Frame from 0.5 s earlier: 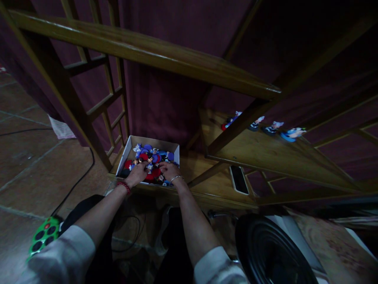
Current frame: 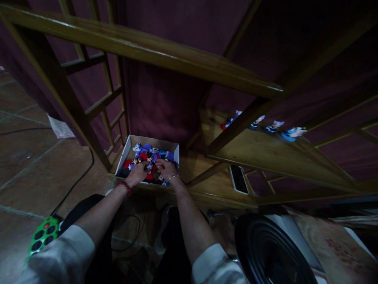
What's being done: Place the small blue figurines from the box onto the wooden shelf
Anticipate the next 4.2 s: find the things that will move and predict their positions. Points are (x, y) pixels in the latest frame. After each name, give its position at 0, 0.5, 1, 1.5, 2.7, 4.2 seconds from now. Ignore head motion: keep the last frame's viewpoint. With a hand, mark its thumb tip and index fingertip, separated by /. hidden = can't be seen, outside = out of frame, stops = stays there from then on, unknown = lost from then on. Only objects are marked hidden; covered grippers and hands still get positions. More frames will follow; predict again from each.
right hand: (159, 166)/(154, 162) (159, 165)/(153, 160) (161, 176)/(158, 172) (164, 168)/(160, 162) (159, 162)/(157, 155) (156, 157)/(153, 153)

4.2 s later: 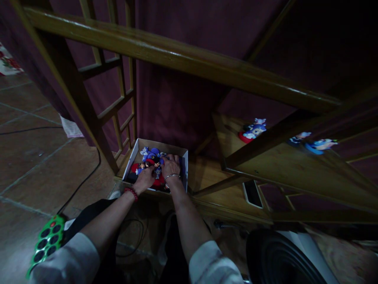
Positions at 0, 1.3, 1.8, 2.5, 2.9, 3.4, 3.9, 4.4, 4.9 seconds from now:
small blue-purple cat figurine with white face: (158, 172) (157, 171) (157, 170) (159, 170) (161, 171) (164, 170) (168, 168) stops
left hand: (154, 174)/(157, 170) (154, 173)/(157, 169) (158, 172)/(157, 168) (160, 171)/(158, 168) (162, 172)/(163, 168) (163, 172)/(163, 166) (165, 174)/(166, 164) stops
right hand: (164, 163)/(161, 158) (170, 166)/(166, 163) (170, 171)/(167, 169) (162, 178)/(160, 173) (159, 174)/(160, 168) (164, 169)/(164, 169) (170, 165)/(169, 166) stops

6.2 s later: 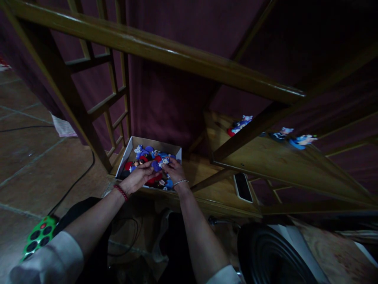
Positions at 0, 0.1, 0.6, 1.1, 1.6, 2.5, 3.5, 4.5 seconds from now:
small blue-purple cat figurine with white face: (160, 164) (161, 164) (161, 165) (160, 165) (161, 165) (160, 164) (160, 165) (167, 170)
left hand: (155, 169)/(158, 163) (155, 170)/(157, 165) (155, 169)/(154, 166) (155, 168)/(154, 166) (155, 167)/(155, 167) (154, 166)/(155, 164) (154, 166)/(154, 166) (164, 175)/(164, 171)

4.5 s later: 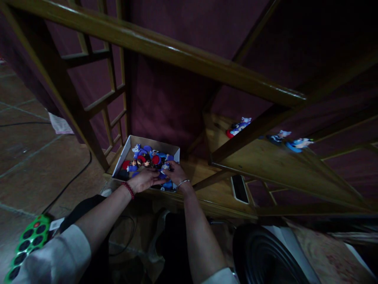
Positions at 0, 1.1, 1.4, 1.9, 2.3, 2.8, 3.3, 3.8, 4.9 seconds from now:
small blue-purple cat figurine with white face: (165, 170) (156, 164) (159, 167) stops
left hand: (161, 175)/(161, 171) (151, 171)/(154, 167) (155, 175)/(156, 171) (154, 177)/(157, 169) (154, 177)/(156, 173) (151, 179)/(157, 175) (149, 177)/(152, 174) (148, 176)/(153, 174) (150, 173)/(155, 170)
right hand: (163, 171)/(164, 164) (155, 167)/(156, 161) (156, 170)/(157, 164) stops

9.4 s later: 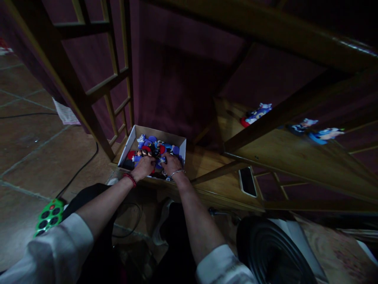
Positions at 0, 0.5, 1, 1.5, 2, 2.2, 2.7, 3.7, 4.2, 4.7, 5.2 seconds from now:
left hand: (154, 164)/(158, 166) (153, 163)/(158, 162) (152, 162)/(158, 162) (152, 163)/(158, 162) (152, 163)/(158, 161) (152, 162)/(158, 160) (152, 163)/(158, 160) (152, 161)/(158, 158) (156, 162)/(158, 159) (159, 161)/(159, 157) (159, 158)/(160, 153)
right hand: (162, 163)/(161, 158) (162, 163)/(161, 158) (162, 163)/(160, 158) (162, 164)/(159, 158) (162, 163)/(158, 158) (161, 163)/(159, 158) (162, 164)/(158, 159) (163, 163)/(162, 159) (164, 162)/(164, 157) (164, 161)/(164, 156) (166, 157)/(167, 152)

